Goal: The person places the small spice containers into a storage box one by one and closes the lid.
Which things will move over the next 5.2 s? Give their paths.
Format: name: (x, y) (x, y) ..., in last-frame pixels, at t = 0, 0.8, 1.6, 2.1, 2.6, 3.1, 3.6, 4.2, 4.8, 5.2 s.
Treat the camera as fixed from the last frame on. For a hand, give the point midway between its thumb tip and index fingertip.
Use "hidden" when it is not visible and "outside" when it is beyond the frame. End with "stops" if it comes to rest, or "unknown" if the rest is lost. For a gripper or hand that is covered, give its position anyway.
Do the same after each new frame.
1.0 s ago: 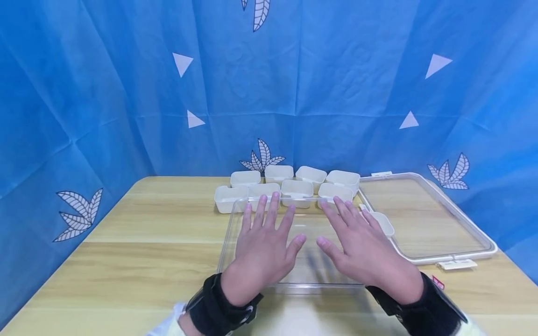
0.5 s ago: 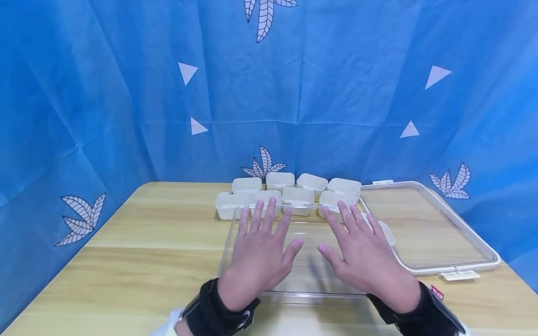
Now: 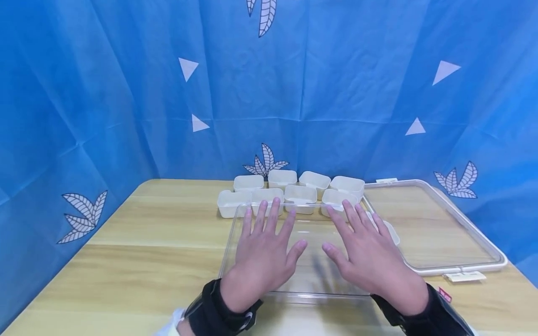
small white spice container: (392, 232) (392, 232) (392, 232) (392, 232) (378, 236) (376, 235) (379, 235) (377, 234) (374, 230) (375, 229)
right hand: (320, 226) (333, 213) (375, 213) (380, 224) stops

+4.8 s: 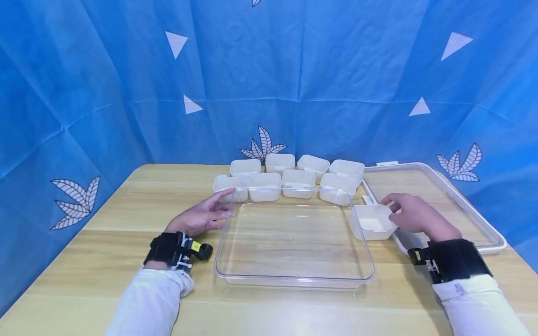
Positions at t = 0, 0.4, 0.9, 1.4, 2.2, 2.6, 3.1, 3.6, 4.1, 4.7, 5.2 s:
small white spice container: (373, 221) (375, 221) (376, 221) (379, 214) (380, 208) (380, 200) (374, 195) (363, 192) (351, 188) (343, 187) (338, 188)
right hand: (381, 212) (383, 211) (384, 209) (388, 205) (392, 199) (394, 192) (386, 188) (375, 184) (364, 180) (356, 179) (350, 181)

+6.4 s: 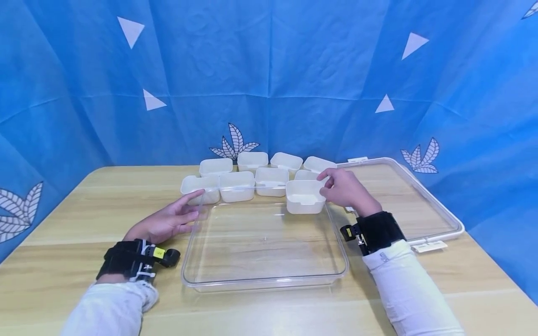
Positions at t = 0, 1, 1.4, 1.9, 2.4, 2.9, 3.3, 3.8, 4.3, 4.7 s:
small white spice container: (306, 175) (306, 175) (306, 175) (306, 175) (306, 175) (306, 175) (306, 175) (306, 175) (314, 180) (317, 179)

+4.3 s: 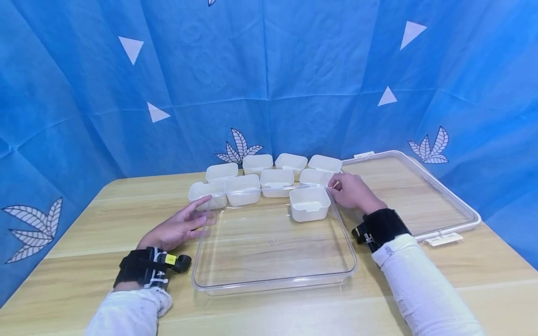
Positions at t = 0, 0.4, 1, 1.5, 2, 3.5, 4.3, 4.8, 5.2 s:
small white spice container: (316, 179) (319, 178) (321, 178) (321, 178) (320, 176) (322, 171) stops
right hand: (325, 191) (326, 189) (329, 186) (328, 184) (327, 183) (329, 179) stops

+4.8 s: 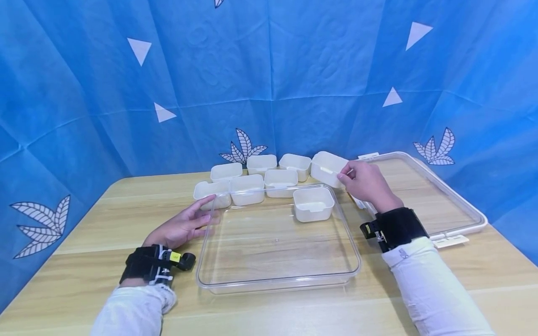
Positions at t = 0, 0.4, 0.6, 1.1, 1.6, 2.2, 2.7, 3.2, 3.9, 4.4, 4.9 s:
small white spice container: (329, 169) (326, 169) (326, 169) (323, 171) (322, 173) (320, 177) (317, 179) (315, 180) (314, 181) (314, 186) (314, 188)
right hand: (335, 178) (334, 176) (333, 177) (331, 178) (331, 180) (331, 182) (328, 180) (327, 183) (326, 184) (327, 191) (328, 194)

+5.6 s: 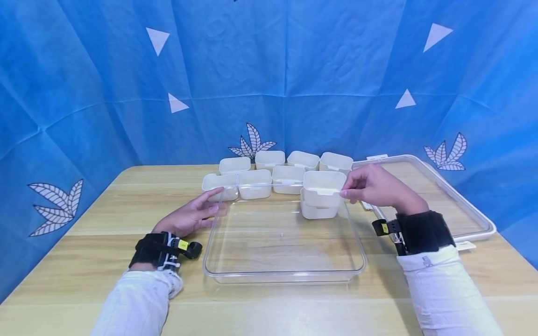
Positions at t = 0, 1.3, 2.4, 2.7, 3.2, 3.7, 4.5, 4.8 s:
small white spice container: (324, 189) (324, 200) (322, 215) (322, 217) (324, 224) stops
right hand: (338, 196) (342, 206) (340, 220) (339, 222) (341, 228) (341, 231) (343, 235) (344, 235)

